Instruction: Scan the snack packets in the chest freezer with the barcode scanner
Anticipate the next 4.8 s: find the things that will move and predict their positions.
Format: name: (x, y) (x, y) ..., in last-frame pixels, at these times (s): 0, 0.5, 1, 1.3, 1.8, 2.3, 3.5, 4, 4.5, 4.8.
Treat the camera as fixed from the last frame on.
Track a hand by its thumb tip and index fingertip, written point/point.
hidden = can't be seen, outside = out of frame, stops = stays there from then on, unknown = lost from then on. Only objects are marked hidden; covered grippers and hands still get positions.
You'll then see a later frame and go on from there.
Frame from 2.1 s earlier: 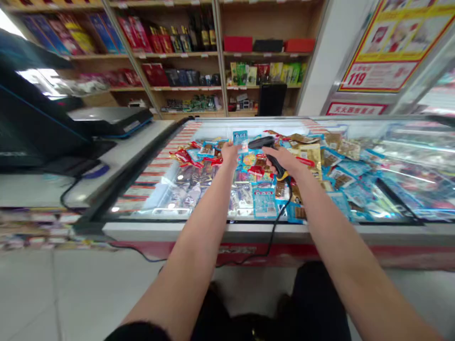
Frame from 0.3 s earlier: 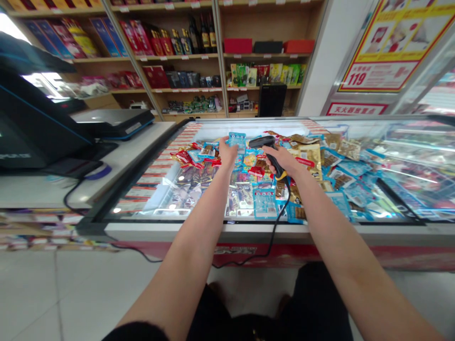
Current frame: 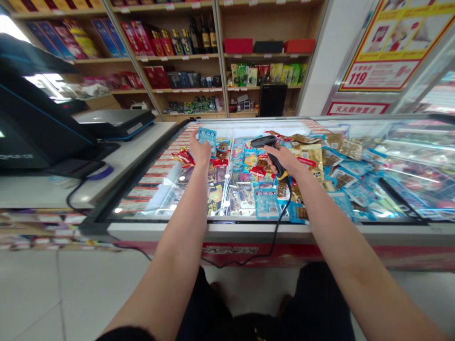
black and yellow barcode scanner: (270, 150) (272, 149) (280, 144) (281, 143) (276, 145) stops
blue snack packet: (207, 140) (206, 147) (200, 151) stops
red snack packet: (261, 166) (261, 166) (263, 165) (269, 153) (248, 144) (249, 145) (243, 142) (244, 142) (244, 145) (244, 147)
left hand: (207, 143)/(201, 130) (210, 150)/(205, 143) (268, 168)/(257, 162) (269, 165)/(265, 158) (248, 151)/(245, 144) (248, 151)/(246, 146) (243, 149)/(242, 143) (244, 149)/(242, 143) unknown
right hand: (263, 148)/(270, 155) (264, 145)/(270, 153) (274, 138)/(279, 146) (275, 136)/(279, 146) (272, 138)/(275, 149) stops

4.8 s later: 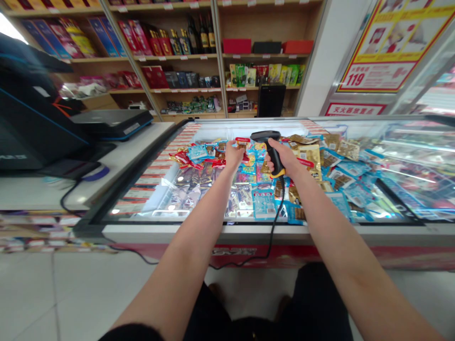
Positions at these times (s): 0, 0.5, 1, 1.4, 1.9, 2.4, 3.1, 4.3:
red snack packet: (242, 148) (216, 149) (220, 151) (220, 151) (220, 151) hidden hidden hidden
blue snack packet: hidden hidden hidden hidden (247, 157) (240, 147) (236, 144) (235, 144)
left hand: (241, 150)/(236, 142) (216, 148)/(214, 139) (261, 186)/(260, 165) (264, 186)/(259, 158) (255, 164)/(242, 156) (237, 151)/(232, 145) (233, 145)/(231, 144) (230, 145)/(230, 143)
right hand: (267, 138)/(270, 152) (271, 136)/(272, 149) (276, 131)/(276, 146) (276, 130)/(275, 146) (274, 135)/(274, 146) (264, 143)/(267, 153) (259, 149)/(266, 157) (258, 150)/(264, 156)

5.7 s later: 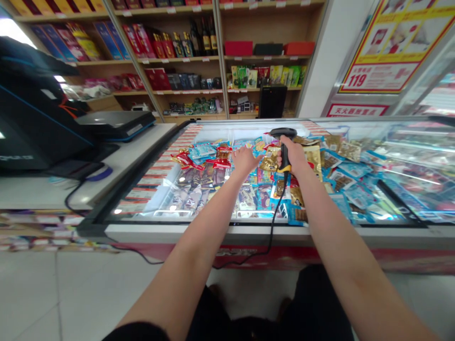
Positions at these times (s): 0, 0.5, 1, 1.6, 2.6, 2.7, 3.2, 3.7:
black and yellow barcode scanner: (284, 143) (287, 143) (274, 147) (271, 150) (271, 150) (269, 150) (269, 148) (271, 147)
gold snack packet: (267, 162) (267, 151) (247, 150) (243, 149) (241, 149) (241, 149) (210, 137) (185, 148)
left hand: (261, 156)/(252, 153) (263, 161)/(258, 151) (244, 151)/(241, 147) (240, 150)/(239, 147) (237, 150)/(235, 145) (237, 150)/(235, 145) (205, 140)/(200, 135) (194, 149)/(189, 146)
right hand: (281, 136)/(281, 144) (284, 136)/(284, 144) (269, 143)/(272, 153) (266, 147)/(271, 156) (263, 147)/(270, 156) (261, 147)/(268, 156) (262, 144)/(267, 153) (266, 141)/(271, 153)

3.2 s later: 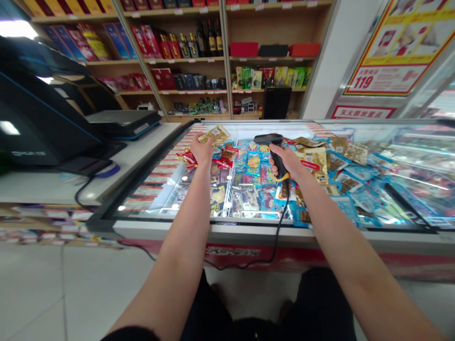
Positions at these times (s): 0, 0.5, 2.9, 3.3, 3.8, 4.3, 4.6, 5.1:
gold snack packet: (215, 136) (191, 147) (192, 150) (192, 150) (192, 150) (192, 150) (192, 150) hidden
blue snack packet: hidden hidden (245, 146) (243, 145) (243, 145) (233, 143) (227, 142) (196, 148)
left hand: (210, 140)/(205, 135) (200, 149)/(194, 145) (245, 148)/(243, 145) (238, 144)/(239, 145) (238, 145)/(240, 144) unknown
right hand: (268, 145)/(273, 154) (272, 142)/(276, 154) (266, 148)/(270, 152) (265, 159)/(272, 160) (264, 162)/(272, 162) (262, 161)/(269, 162) (263, 158)/(271, 158) (268, 151)/(274, 153)

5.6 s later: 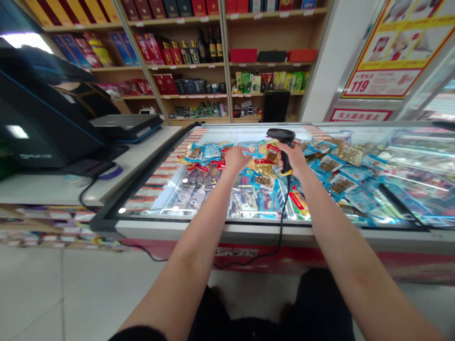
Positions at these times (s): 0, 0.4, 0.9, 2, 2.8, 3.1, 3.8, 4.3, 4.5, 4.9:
black and yellow barcode scanner: (283, 145) (285, 144) (282, 145) (276, 149) (275, 149) (276, 149) (293, 143) (291, 141) (290, 141) (284, 145)
red snack packet: (272, 153) (272, 154) (256, 148) (248, 149) (213, 151) (214, 157) (215, 177) stops
gold snack packet: hidden hidden hidden hidden hidden hidden (274, 153) (280, 146) (277, 146) (252, 147)
left hand: (250, 155)/(246, 152) (270, 159)/(262, 158) (253, 152)/(251, 149) (246, 153)/(244, 151) (215, 148)/(209, 139) (219, 154)/(217, 150) (273, 156)/(264, 155) (276, 156)/(269, 149) (269, 154)/(265, 149) (245, 146)/(243, 146)
right hand: (276, 145)/(281, 149) (278, 142)/(284, 147) (278, 139)/(279, 148) (274, 143)/(273, 153) (275, 143)/(272, 152) (277, 142)/(275, 152) (294, 134)/(289, 144) (293, 131)/(286, 143) (292, 131)/(287, 145) (283, 136)/(281, 147)

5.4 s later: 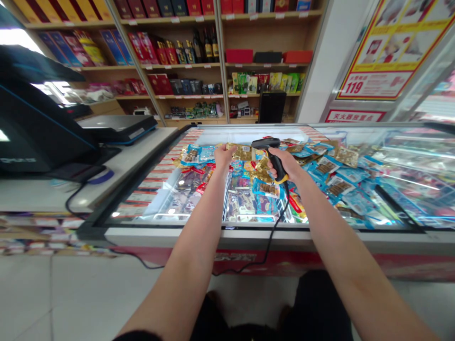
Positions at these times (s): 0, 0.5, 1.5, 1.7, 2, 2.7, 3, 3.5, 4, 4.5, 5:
black and yellow barcode scanner: (272, 152) (272, 153) (272, 152) (273, 152) (274, 151) (284, 146) (284, 145) (283, 147) (274, 151) stops
blue snack packet: (191, 154) (191, 154) (191, 154) (193, 156) (195, 158) (195, 180) stops
gold snack packet: (241, 152) (241, 152) (227, 150) (209, 154) (186, 157) (177, 175) stops
gold snack packet: hidden hidden hidden hidden (263, 170) (267, 163) (268, 161) (262, 152) (247, 151) stops
left hand: (237, 146)/(235, 147) (238, 146)/(234, 148) (218, 147)/(216, 144) (199, 153)/(197, 148) (202, 174)/(193, 166) (267, 165)/(256, 161) (269, 167)/(258, 160) (257, 160)/(256, 157) (242, 150)/(241, 149) stops
right hand: (267, 148)/(272, 159) (267, 150)/(272, 159) (268, 147)/(271, 159) (270, 147)/(271, 157) (271, 147)/(272, 157) (283, 140)/(280, 148) (282, 138)/(281, 148) (281, 140)/(279, 148) (269, 146)/(272, 157) (269, 148)/(273, 159) (269, 149)/(274, 160)

